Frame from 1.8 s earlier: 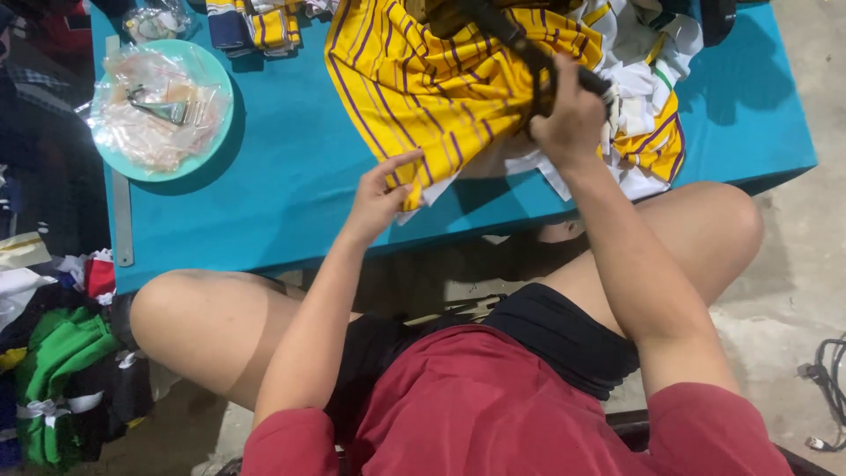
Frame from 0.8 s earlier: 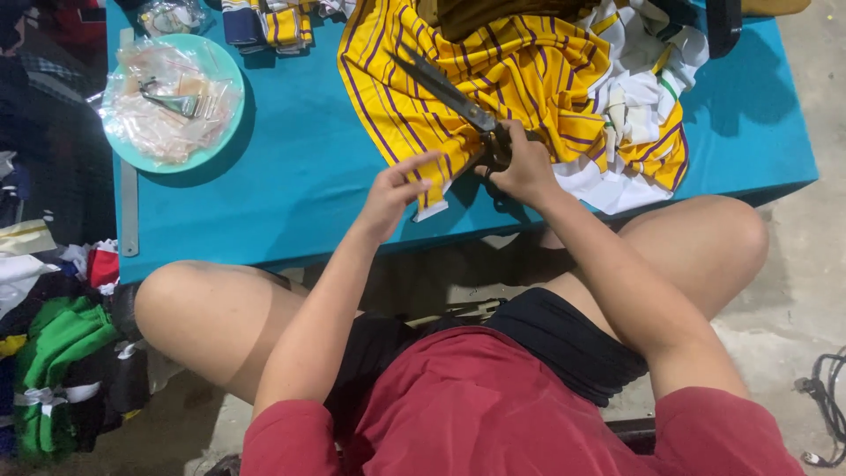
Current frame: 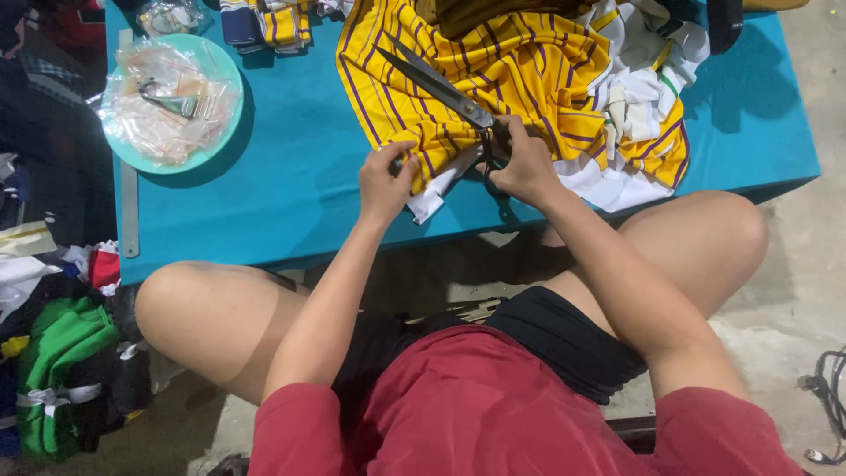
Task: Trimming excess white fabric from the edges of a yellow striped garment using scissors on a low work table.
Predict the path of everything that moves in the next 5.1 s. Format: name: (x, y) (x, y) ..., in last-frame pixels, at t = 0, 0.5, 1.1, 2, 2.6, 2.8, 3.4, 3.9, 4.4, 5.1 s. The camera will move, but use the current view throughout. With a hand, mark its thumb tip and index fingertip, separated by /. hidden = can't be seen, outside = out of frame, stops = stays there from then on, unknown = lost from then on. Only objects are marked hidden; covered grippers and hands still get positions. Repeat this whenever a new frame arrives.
large black scissors: (469, 110) (456, 115) (483, 94) (497, 80) (499, 97) (497, 102) (487, 203) (472, 244) (447, 228) (446, 224)
yellow striped garment: (482, 79) (473, 84) (468, 101) (466, 93) (472, 85) (469, 84) (471, 90) stops
left hand: (413, 160)/(414, 144) (415, 160)/(435, 143) (432, 187)/(447, 182) (428, 183)/(435, 160) (412, 155)/(418, 136) (414, 173)/(424, 152) (401, 145)/(392, 110) (415, 162)/(400, 112) (420, 171)/(398, 113) (422, 174)/(404, 115)
right hand: (484, 168)/(495, 125) (493, 163)/(492, 120) (509, 152)/(513, 102) (507, 139)/(521, 90) (492, 155)/(504, 117) (500, 160)/(499, 123) (535, 232)/(486, 213) (515, 280)/(471, 260) (470, 274)/(443, 241) (463, 273)/(442, 239)

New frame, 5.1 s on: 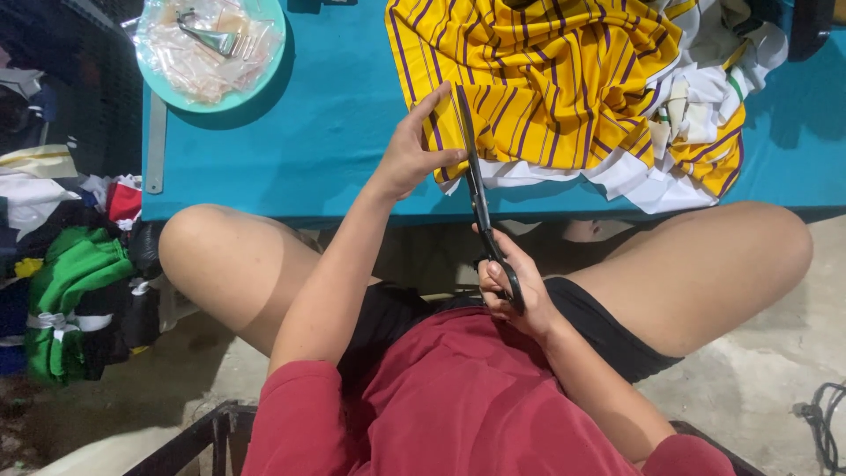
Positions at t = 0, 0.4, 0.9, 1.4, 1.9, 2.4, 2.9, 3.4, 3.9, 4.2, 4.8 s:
large black scissors: (481, 212) (482, 214) (481, 215) (482, 219) (550, 236) (571, 131) (527, 95) (697, 28) (647, 61) (634, 75) (536, 96)
left hand: (462, 157)/(453, 93) (463, 160)/(454, 93) (464, 160)/(454, 93) (466, 155)/(455, 96) (409, 118)/(422, 97) (429, 135)/(446, 114) (445, 134)/(446, 91) (481, 169)/(490, 129) (454, 162)/(464, 124) (442, 157)/(469, 154) (469, 185)/(483, 168)
right hand: (492, 264)/(473, 226) (485, 267)/(474, 228) (483, 270)/(473, 230) (481, 270)/(475, 232) (552, 302)/(569, 252) (551, 204)/(589, 154) (541, 161)/(556, 114) (646, 82)/(702, 43) (609, 128)/(644, 96) (589, 123)/(626, 103) (538, 150)/(556, 111)

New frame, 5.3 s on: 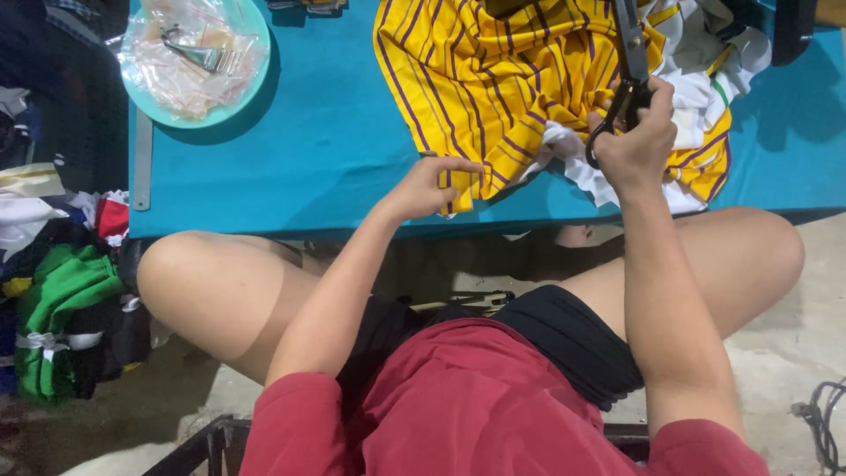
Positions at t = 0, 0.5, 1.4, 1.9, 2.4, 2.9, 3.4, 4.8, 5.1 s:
large black scissors: (633, 56) (538, 100) (643, 55) (660, 54) (645, 82) (544, 94) (577, 94) (524, 189) (519, 195)
yellow striped garment: (505, 79) (513, 94) (531, 76) (525, 72) (519, 73) (527, 70) (525, 79) stops
left hand: (452, 192)/(475, 174) (464, 199)/(475, 140) (441, 35)/(442, 14) (445, 126)/(435, 121) (435, 117)/(423, 118) (439, 125)/(431, 111) (433, 171)/(469, 150) (454, 163)/(472, 153) (448, 159)/(464, 149)
right hand: (591, 112)/(633, 80) (552, 156)/(566, 113) (603, 120)/(651, 83) (616, 113)/(674, 71) (594, 124)/(636, 97) (535, 156)/(561, 121) (542, 149)/(581, 116) (533, 237)/(513, 190) (529, 245)/(509, 195)

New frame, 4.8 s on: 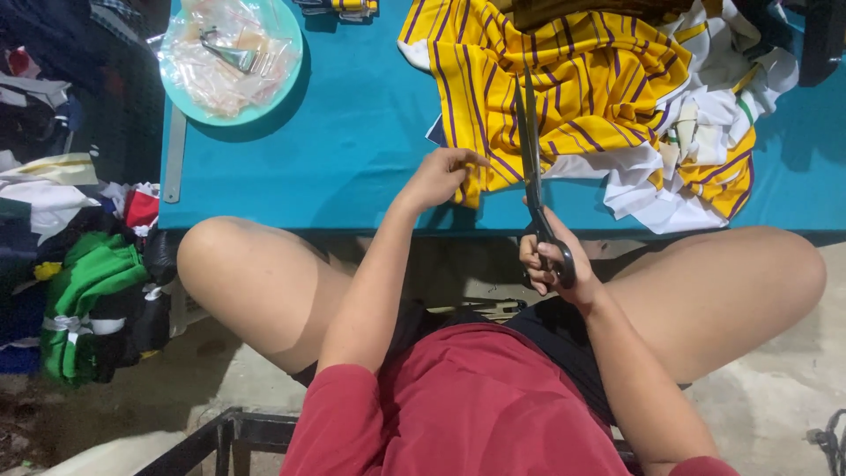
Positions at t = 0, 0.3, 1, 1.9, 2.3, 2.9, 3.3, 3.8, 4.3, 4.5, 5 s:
large black scissors: (533, 196) (528, 201) (521, 243) (512, 260) (505, 249) (501, 222) stops
left hand: (465, 167)/(484, 158) (458, 163)/(475, 154) (462, 147)/(476, 122) (476, 160)/(470, 110) (482, 168)/(473, 108) (491, 180)/(478, 112) (493, 180)/(478, 109) (492, 184)/(477, 112) stops
right hand: (540, 244)/(522, 196) (535, 252)/(518, 202) (540, 305)/(520, 254) (538, 317)/(512, 270) (523, 304)/(501, 259) (509, 283)/(493, 237) (504, 280)/(496, 237) (497, 281)/(497, 239) stops

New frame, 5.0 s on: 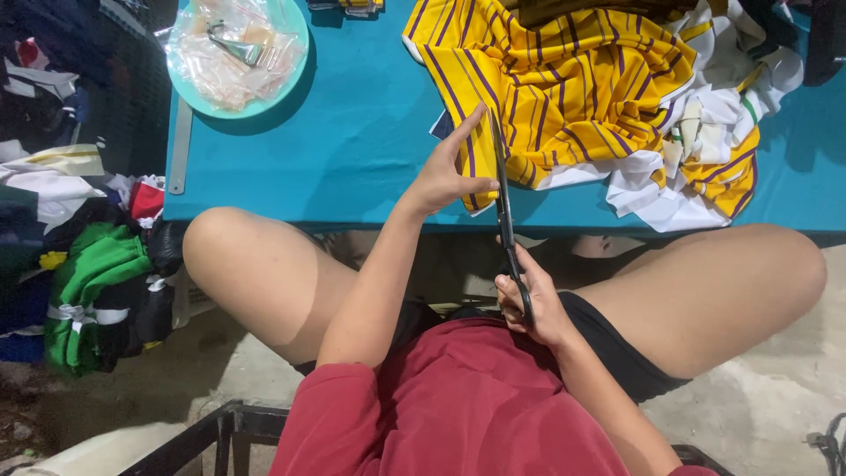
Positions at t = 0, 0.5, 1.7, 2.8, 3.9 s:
large black scissors: (506, 219) (509, 231) (559, 107) (581, 96) (542, 126)
yellow striped garment: (555, 90) (551, 89) (539, 86) stops
left hand: (497, 188)/(482, 110) (471, 139)/(472, 112) (472, 141)/(486, 119) (471, 145)/(469, 105) (448, 148)/(475, 136)
right hand: (499, 277)/(498, 238) (509, 288)/(512, 245) (563, 165)/(583, 130) (570, 146)/(596, 115) (559, 177)/(571, 139)

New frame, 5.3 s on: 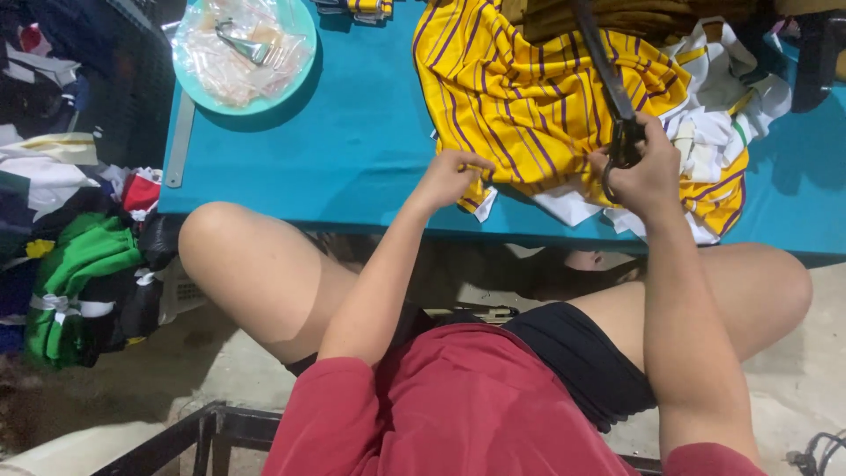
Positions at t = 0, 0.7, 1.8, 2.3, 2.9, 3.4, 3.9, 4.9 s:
large black scissors: (620, 103) (569, 120) (570, 182) (497, 232) (488, 239) (482, 221) (482, 213) (485, 208)
left hand: (476, 173)/(495, 166) (449, 125)/(467, 101) (436, 154)/(454, 111) (442, 136)/(448, 105) (449, 142)/(451, 98) (462, 153)/(456, 97) (468, 154)/(456, 94) (474, 163)/(462, 95)
right hand: (588, 157)/(620, 124) (551, 189)/(576, 144) (569, 238)/(555, 200) (522, 284)/(494, 245) (515, 288)/(482, 252) (502, 276)/(476, 238) (496, 262)/(474, 223) (495, 261)/(479, 217)

